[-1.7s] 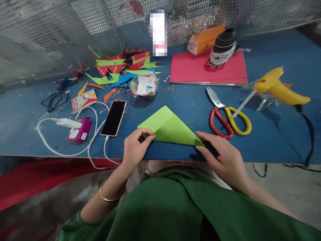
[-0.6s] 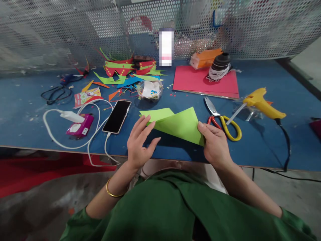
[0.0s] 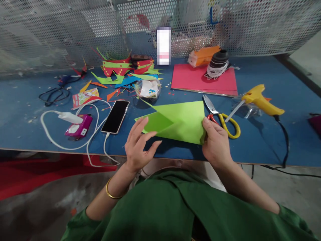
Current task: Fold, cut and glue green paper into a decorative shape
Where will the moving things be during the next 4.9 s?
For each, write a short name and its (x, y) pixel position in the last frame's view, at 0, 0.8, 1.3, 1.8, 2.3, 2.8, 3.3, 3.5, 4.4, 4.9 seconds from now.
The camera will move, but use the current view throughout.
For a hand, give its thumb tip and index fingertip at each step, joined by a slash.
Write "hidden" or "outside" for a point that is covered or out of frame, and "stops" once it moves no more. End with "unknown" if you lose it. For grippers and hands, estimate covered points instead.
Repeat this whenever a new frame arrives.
green paper sheet: (173, 122) (177, 125) (165, 132) (166, 136) (158, 151) (163, 132) (162, 130) (160, 129) (163, 127) (166, 127)
left hand: (158, 140)/(157, 134) (149, 144)/(156, 147) (153, 146)/(149, 135) (152, 143)/(160, 145) (141, 130)/(140, 131) (174, 160)/(174, 140) (162, 148)/(165, 145) (158, 144)/(161, 145) (160, 130)/(157, 135) (159, 129)/(156, 132)
right hand: (203, 119)/(199, 125) (208, 121)/(205, 122) (188, 137)/(185, 140) (184, 145)/(175, 145) (192, 135)/(178, 131) (183, 145)/(177, 139) (185, 143)/(180, 141) (188, 136)/(184, 136) (192, 130)/(189, 129) (192, 128)/(191, 129)

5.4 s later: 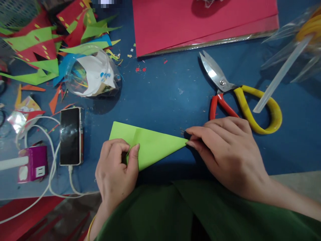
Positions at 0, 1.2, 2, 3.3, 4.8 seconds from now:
green paper sheet: (144, 144) (145, 144) (137, 142) (139, 141) (129, 147)
left hand: (135, 145)/(130, 153) (134, 145)/(130, 155) (168, 172)/(170, 147) (177, 181)/(176, 146) (175, 182)/(165, 142)
right hand: (192, 138)/(187, 135) (191, 138)/(194, 145) (192, 137)/(194, 144) (202, 151)/(194, 150) (190, 174)/(175, 153)

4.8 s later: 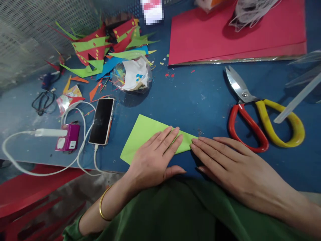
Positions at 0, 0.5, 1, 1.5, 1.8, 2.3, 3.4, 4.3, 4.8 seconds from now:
green paper sheet: (150, 135) (148, 140) (148, 141) (149, 144) (148, 149) (148, 144) (124, 113) (120, 62) (137, 40)
left hand: (188, 174)/(182, 137) (193, 180)/(185, 138) (201, 187)/(190, 140) (169, 185)/(154, 154) (164, 201)/(138, 167) (189, 185)/(172, 153) (139, 118)/(144, 115) (153, 73)/(151, 73) (150, 72)/(146, 82)
right hand: (203, 168)/(191, 148) (190, 170)/(187, 144) (191, 169)/(187, 143) (193, 169)/(187, 144) (193, 169)/(187, 145) (195, 167)/(187, 145) (178, 128)/(190, 85) (213, 43)/(212, 62) (184, 76)/(203, 86)

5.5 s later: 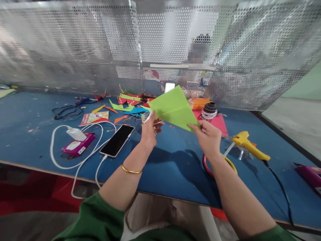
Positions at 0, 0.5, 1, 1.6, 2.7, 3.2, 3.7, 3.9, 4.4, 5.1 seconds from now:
green paper sheet: (173, 109) (161, 129) (180, 124) (186, 125) (192, 117) (187, 118) (195, 125) (177, 93) (152, 132) (141, 138)
red and yellow handled scissors: (211, 161) (211, 161) (211, 161) (211, 161) (211, 161) (211, 161) (211, 161) (211, 161) (215, 155) (213, 155)
left hand: (155, 110)/(158, 118) (159, 118)/(160, 119) (171, 122)/(169, 122) (174, 127)/(174, 124) (175, 120)/(176, 123) (175, 121)/(165, 104) (176, 131)/(174, 128) (173, 116)/(168, 114) (165, 141)/(161, 141) (153, 152)/(150, 149)
right hand: (190, 124)/(192, 128) (181, 133)/(182, 127) (192, 123)/(193, 131) (197, 122)/(196, 126) (193, 123)/(193, 125) (193, 126)/(191, 127) unknown

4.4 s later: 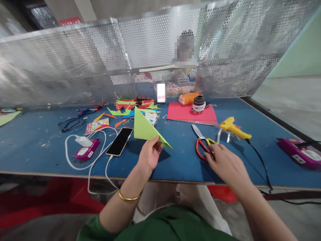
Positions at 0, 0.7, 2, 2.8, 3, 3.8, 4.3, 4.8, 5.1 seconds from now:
green paper sheet: (146, 130) (138, 137) (154, 121) (156, 128) stops
red and yellow handled scissors: (204, 142) (204, 142) (202, 155) (197, 159) (194, 158) (194, 159) (194, 159) stops
left hand: (159, 136)/(155, 137) (150, 147)/(147, 145) (167, 126)/(165, 127) (170, 132)/(169, 134) (172, 134)/(170, 135) (173, 134)/(171, 136) stops
right hand: (206, 151)/(207, 151) (212, 156)/(216, 155) (206, 161)/(194, 149) (198, 158)/(185, 158) (194, 158)/(183, 158) (195, 158)/(184, 158) (195, 160)/(184, 156) (192, 160)/(184, 159) (191, 159)/(183, 160)

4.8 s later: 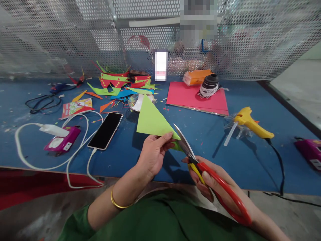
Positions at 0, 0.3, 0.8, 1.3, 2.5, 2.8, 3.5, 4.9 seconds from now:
green paper sheet: (153, 121) (154, 121) (154, 121) (153, 121) (153, 134) (153, 136) (151, 136) (150, 141)
red and yellow handled scissors: (200, 167) (199, 167) (199, 170) (201, 168) (206, 171) (204, 172) (202, 171) (206, 180)
left hand: (175, 133)/(171, 133) (176, 134)/(172, 134) (175, 134)/(172, 134) (159, 129)/(158, 127) (153, 132)/(153, 125) (155, 135)/(154, 128) (153, 134)/(153, 126) (152, 132)/(151, 128)
right hand: (200, 171)/(185, 161) (197, 170)/(183, 163) (193, 172)/(182, 165) (195, 173)/(183, 163) (211, 190)/(189, 171) (202, 182)/(186, 171) (198, 181)/(184, 171) (216, 199)/(187, 179)

